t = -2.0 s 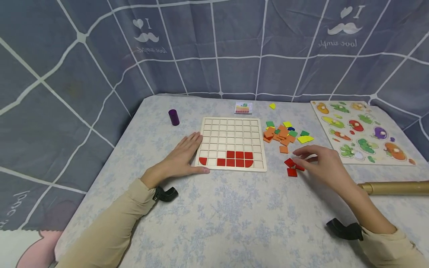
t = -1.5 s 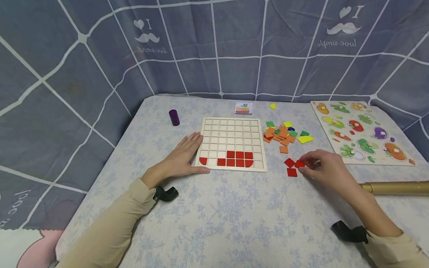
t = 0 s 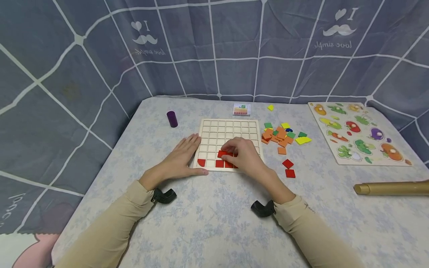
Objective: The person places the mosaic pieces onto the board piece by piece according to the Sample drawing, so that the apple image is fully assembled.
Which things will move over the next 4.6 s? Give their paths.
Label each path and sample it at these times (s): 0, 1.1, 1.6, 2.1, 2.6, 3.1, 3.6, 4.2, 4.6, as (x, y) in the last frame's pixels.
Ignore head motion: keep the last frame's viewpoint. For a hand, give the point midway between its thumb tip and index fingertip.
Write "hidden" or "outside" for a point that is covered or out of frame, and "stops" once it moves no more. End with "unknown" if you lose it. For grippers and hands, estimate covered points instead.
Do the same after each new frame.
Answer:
red square tile: (288, 164) (288, 164) (288, 164) (288, 164) (288, 164) (287, 162) (274, 160) (228, 159) (213, 160)
right hand: (219, 155) (219, 155) (221, 154) (253, 153) (281, 159) (283, 164) (270, 161) (223, 161) (208, 162)

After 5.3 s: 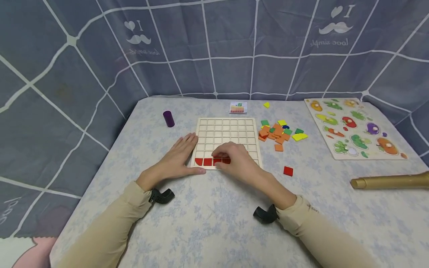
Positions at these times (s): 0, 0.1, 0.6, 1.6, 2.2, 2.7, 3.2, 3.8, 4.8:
red square tile: (288, 171) (288, 171) (278, 166) (258, 155) (213, 150) (208, 154) stops
right hand: (212, 161) (221, 159) (271, 164) (252, 157) (207, 151) (202, 155) (196, 162) (206, 149) (261, 130)

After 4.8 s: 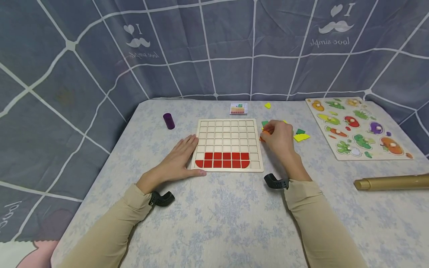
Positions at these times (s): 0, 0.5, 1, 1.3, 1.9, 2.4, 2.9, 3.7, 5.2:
orange square tile: (265, 133) (246, 145) (244, 148) stops
red square tile: hidden hidden hidden hidden (265, 136) (264, 136) (248, 136) (208, 153) (200, 156)
right hand: (262, 131) (240, 145) (240, 144) (254, 134) (263, 134) (261, 135) (244, 137) (204, 153) (253, 131)

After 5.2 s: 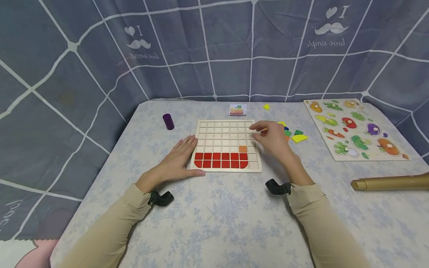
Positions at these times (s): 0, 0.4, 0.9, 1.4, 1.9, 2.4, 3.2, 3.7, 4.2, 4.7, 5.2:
orange square tile: (277, 133) (277, 133) (271, 132) (246, 142) stops
orange square tile: hidden hidden hidden hidden hidden hidden (274, 135) (271, 136) (247, 142) (236, 148) (234, 150)
right hand: (251, 131) (274, 132) (269, 133) (243, 142) (240, 143) (248, 138) (272, 133) (269, 136) (245, 143) (233, 149) (232, 149)

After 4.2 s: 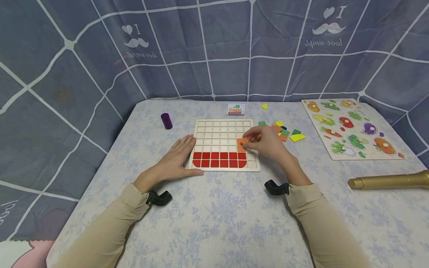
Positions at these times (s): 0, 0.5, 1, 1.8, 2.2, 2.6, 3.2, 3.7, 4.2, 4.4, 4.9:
orange square tile: (245, 141) (233, 147) stops
orange square tile: hidden (277, 128) (277, 128) (276, 128) (276, 128) (275, 128) (257, 132) (237, 141) (232, 142) stops
right hand: (243, 142) (231, 148) (230, 148) (270, 127) (277, 127) (276, 129) (255, 132) (237, 142) (231, 142) (231, 142) (254, 128)

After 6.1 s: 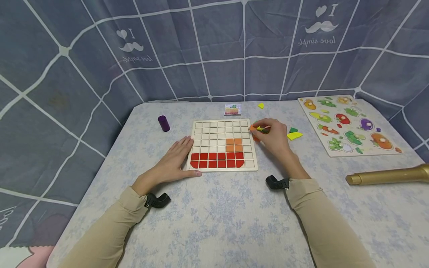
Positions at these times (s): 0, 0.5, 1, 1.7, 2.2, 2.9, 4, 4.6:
orange square tile: (253, 129) (227, 146) (221, 149) stops
orange square tile: (271, 126) (271, 126) (271, 126) (271, 126) (271, 126) (270, 127) (274, 129) (251, 130)
right hand: (250, 129) (225, 146) (219, 149) (237, 135) (266, 127) (272, 127) (272, 129) (248, 127)

